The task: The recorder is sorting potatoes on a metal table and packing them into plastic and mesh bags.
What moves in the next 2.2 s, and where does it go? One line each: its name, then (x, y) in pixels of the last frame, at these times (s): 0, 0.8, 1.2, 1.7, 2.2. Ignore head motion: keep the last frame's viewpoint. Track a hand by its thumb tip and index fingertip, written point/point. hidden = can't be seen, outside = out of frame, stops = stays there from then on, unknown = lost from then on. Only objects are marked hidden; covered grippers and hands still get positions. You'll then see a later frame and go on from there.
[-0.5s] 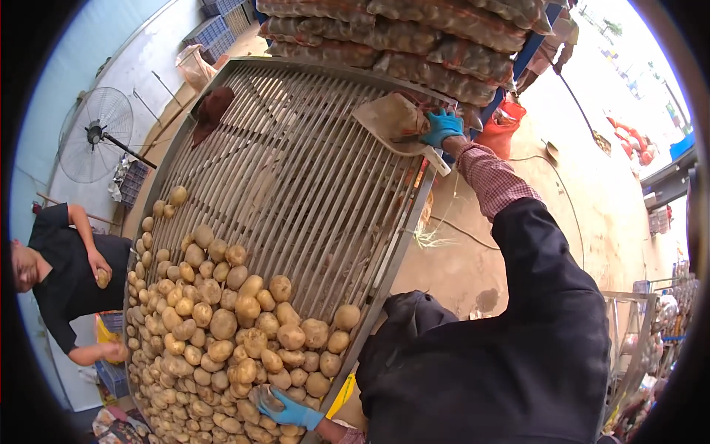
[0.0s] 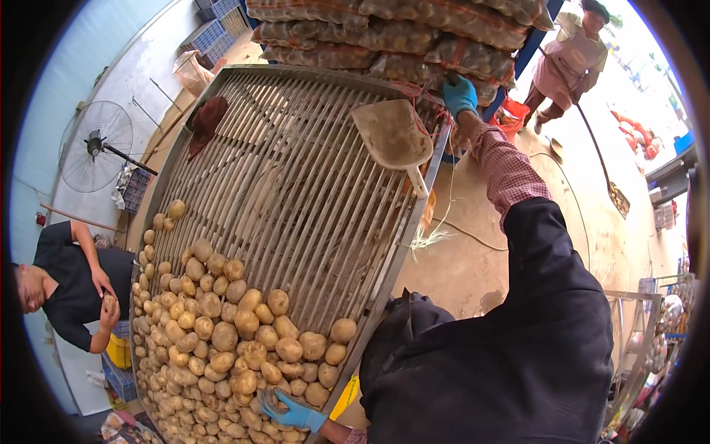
dirty white plastic scoop: (394, 138) (394, 138) (390, 132) (325, 274) (314, 277)
left hand: (271, 388)/(264, 386) (280, 386)/(273, 383) (295, 391)/(286, 392) (305, 401)/(290, 408) (326, 398)/(312, 415)
right hand: (441, 80)/(446, 75) (431, 120)/(433, 111) (405, 171)/(401, 148) (380, 230)/(356, 228) (349, 227)/(314, 222)

